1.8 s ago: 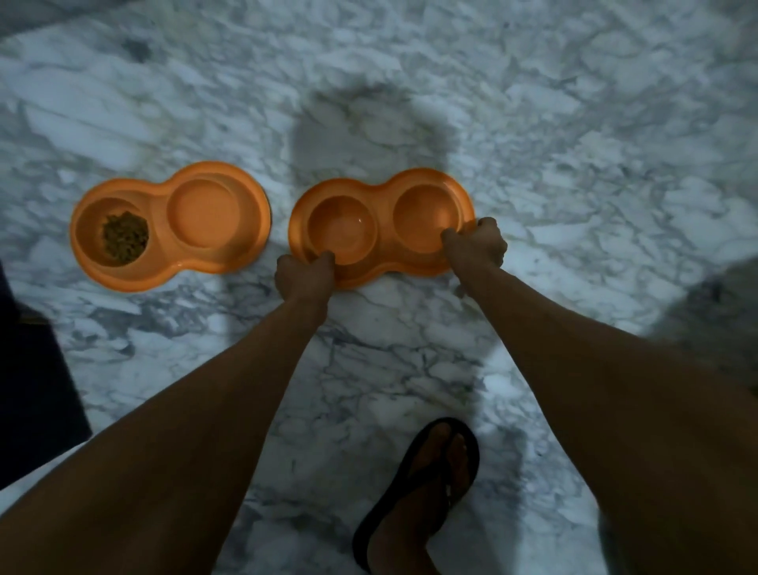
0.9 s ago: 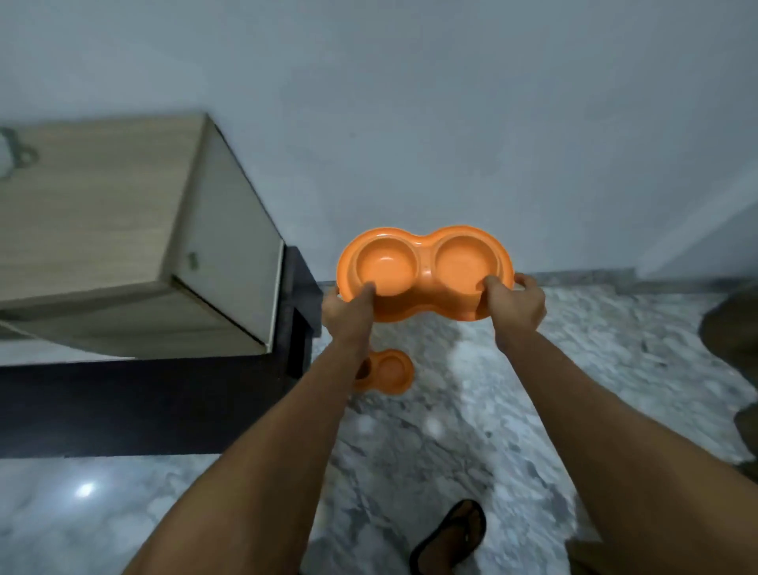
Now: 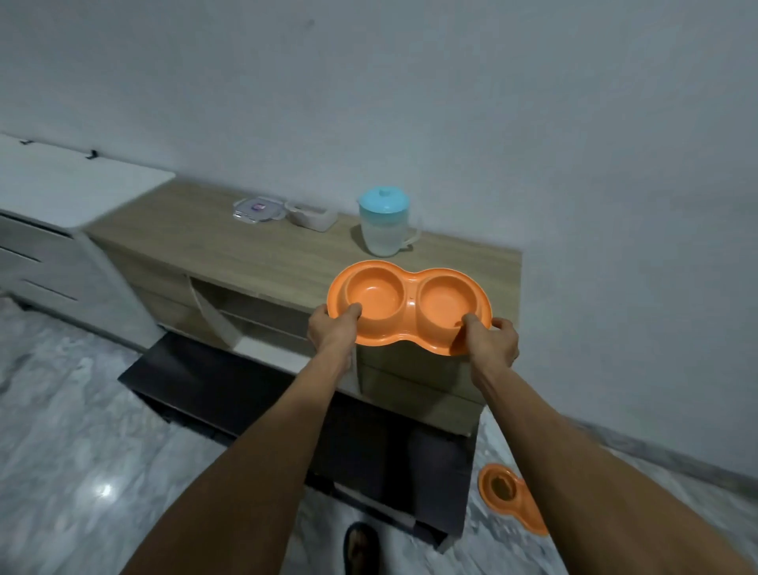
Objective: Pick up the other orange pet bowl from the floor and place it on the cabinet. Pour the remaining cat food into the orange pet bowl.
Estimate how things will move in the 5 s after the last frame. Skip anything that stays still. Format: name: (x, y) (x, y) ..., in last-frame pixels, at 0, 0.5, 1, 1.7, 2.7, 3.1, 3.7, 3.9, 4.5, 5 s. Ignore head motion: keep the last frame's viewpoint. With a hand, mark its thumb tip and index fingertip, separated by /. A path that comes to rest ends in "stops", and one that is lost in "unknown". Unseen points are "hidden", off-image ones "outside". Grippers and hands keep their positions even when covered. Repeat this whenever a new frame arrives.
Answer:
orange double pet bowl: (410, 307) (304, 259) (286, 246) (297, 253) stops
clear plastic food container: (311, 215) (311, 215) (311, 215) (311, 215) (305, 199) (282, 195) (265, 200) (264, 201) (260, 200) (276, 192)
left hand: (361, 304)/(344, 307) (256, 253)/(243, 259) (247, 232)/(242, 246) (263, 238)/(251, 254) (264, 263)/(258, 231) stops
right hand: (468, 313)/(488, 317) (343, 258)/(365, 264) (315, 246)/(335, 257) (325, 249)/(342, 267) (314, 201)/(318, 201) (291, 200)/(299, 206) (270, 216)/(273, 211) (269, 220)/(272, 213) (263, 220)/(269, 212) (285, 198)/(293, 198)

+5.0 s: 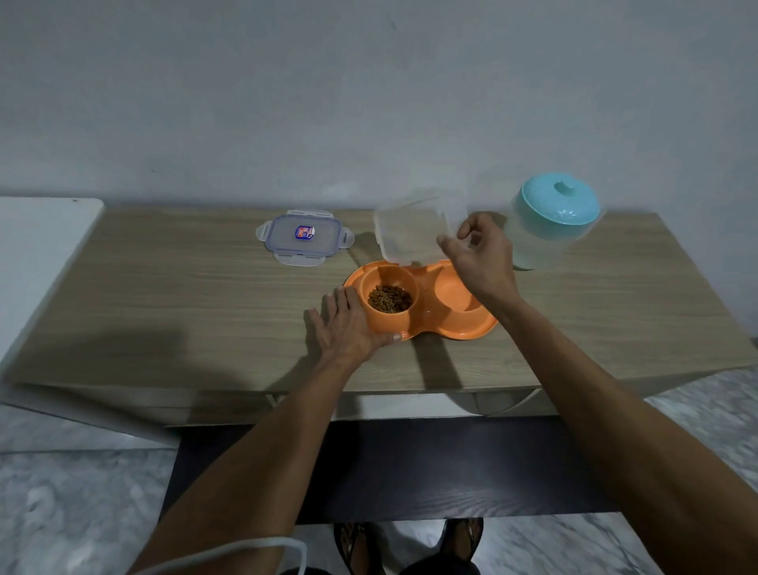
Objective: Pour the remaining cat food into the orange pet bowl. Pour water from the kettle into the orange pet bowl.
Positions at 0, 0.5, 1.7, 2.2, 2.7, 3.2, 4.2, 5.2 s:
clear plastic food container: (415, 230) (394, 224) stops
water pitcher with blue lid: (552, 218) (552, 218) (552, 218) (551, 218) (545, 222) (543, 246) (549, 247) (554, 247)
left hand: (402, 336)/(348, 284) (399, 334)/(347, 282) (486, 320)/(432, 263) (475, 330)/(423, 283) (481, 320)/(430, 266) stops
right hand: (440, 238)/(461, 238) (423, 223)/(428, 225) (604, 242)/(588, 249) (584, 195)/(580, 209) (581, 204)/(595, 210) (583, 218)/(599, 227) (597, 212)/(604, 232) (602, 212)/(617, 230)

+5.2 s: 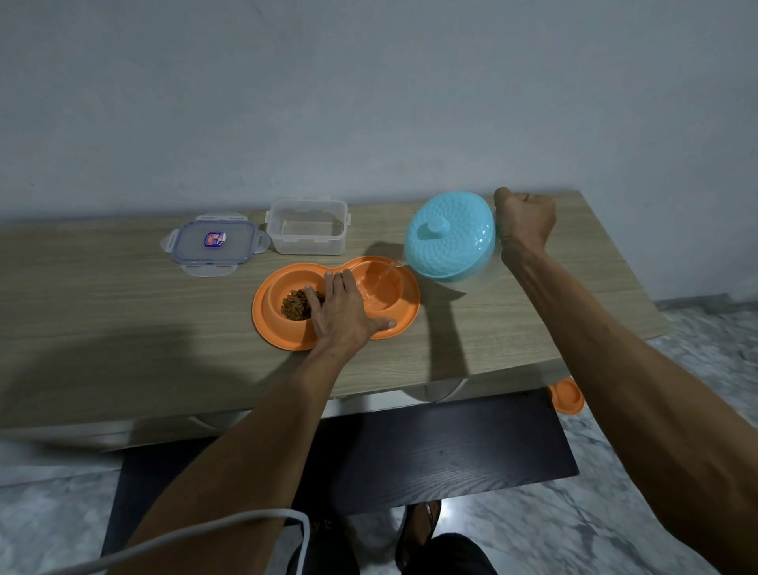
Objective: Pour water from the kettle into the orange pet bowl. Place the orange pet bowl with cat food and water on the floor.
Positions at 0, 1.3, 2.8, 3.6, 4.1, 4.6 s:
orange double pet bowl: (336, 301) (336, 301) (336, 301) (336, 301) (338, 302) (400, 325)
water pitcher with blue lid: (452, 241) (451, 239) (441, 206) (441, 217) stops
left hand: (394, 321)/(341, 268) (394, 322)/(341, 268) (394, 322)/(341, 270) (383, 297)/(325, 257) (281, 301)/(257, 315) (348, 317)/(330, 333)
right hand: (497, 202)/(508, 220) (497, 197)/(512, 211) (476, 192)/(487, 194) (496, 233)/(475, 243) (397, 291)/(418, 296) (468, 319)/(480, 328)

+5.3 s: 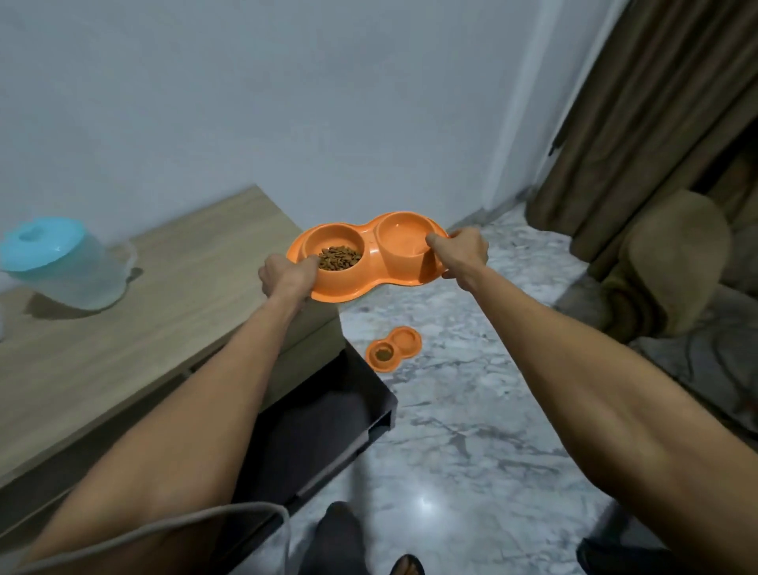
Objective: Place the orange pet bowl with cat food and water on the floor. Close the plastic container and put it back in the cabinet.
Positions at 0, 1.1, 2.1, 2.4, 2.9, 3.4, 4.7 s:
orange double pet bowl: (371, 255) (464, 238) (447, 318) stops
left hand: (317, 257)/(298, 270) (444, 240)/(437, 255) (435, 328)/(435, 330) (434, 331)/(434, 331) (435, 319)/(430, 328) (425, 269)/(411, 285) outside
right hand: (428, 237)/(439, 251) (491, 226)/(496, 228) (465, 309)/(468, 307) (464, 309)/(465, 308) (462, 302)/(468, 299) (448, 253)/(448, 254) (70, 342)/(81, 342)

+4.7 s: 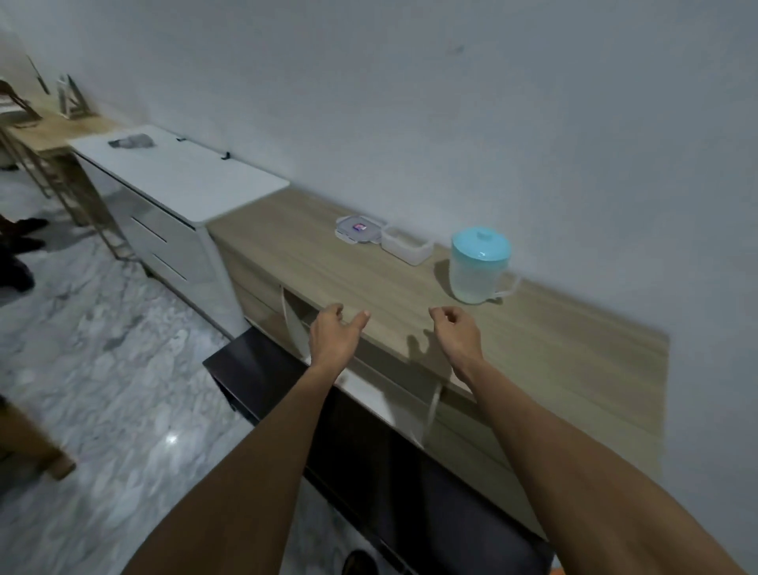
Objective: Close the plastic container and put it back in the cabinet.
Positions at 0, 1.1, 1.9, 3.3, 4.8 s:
blue-rimmed container lid with sticker: (360, 229) (360, 229) (361, 231) (412, 234) (409, 231)
left hand: (369, 307)/(341, 304) (343, 216)/(337, 214) (359, 232)/(354, 220) (407, 218)/(409, 217) (399, 226)/(396, 223)
right hand: (432, 307)/(435, 310) (426, 240)/(423, 252) (429, 243)/(433, 251) (423, 242)/(425, 242) (393, 240)/(432, 218)

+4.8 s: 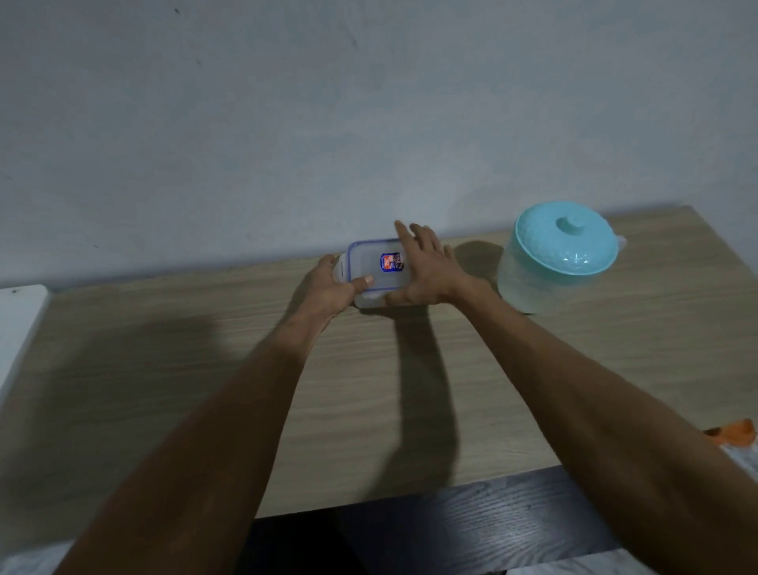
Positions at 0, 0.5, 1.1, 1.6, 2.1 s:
clear plastic food container: (381, 294) (390, 291) (391, 305) (403, 451) outside
blue-rimmed container lid with sticker: (388, 264) (391, 265) (390, 282) (405, 447) outside
left hand: (382, 273)/(350, 261) (371, 278)/(347, 272) (366, 297)/(362, 301) (360, 473)/(349, 468) outside
right hand: (382, 297)/(403, 222) (412, 265)/(420, 271) (412, 281)/(417, 284) (445, 441)/(444, 427) outside

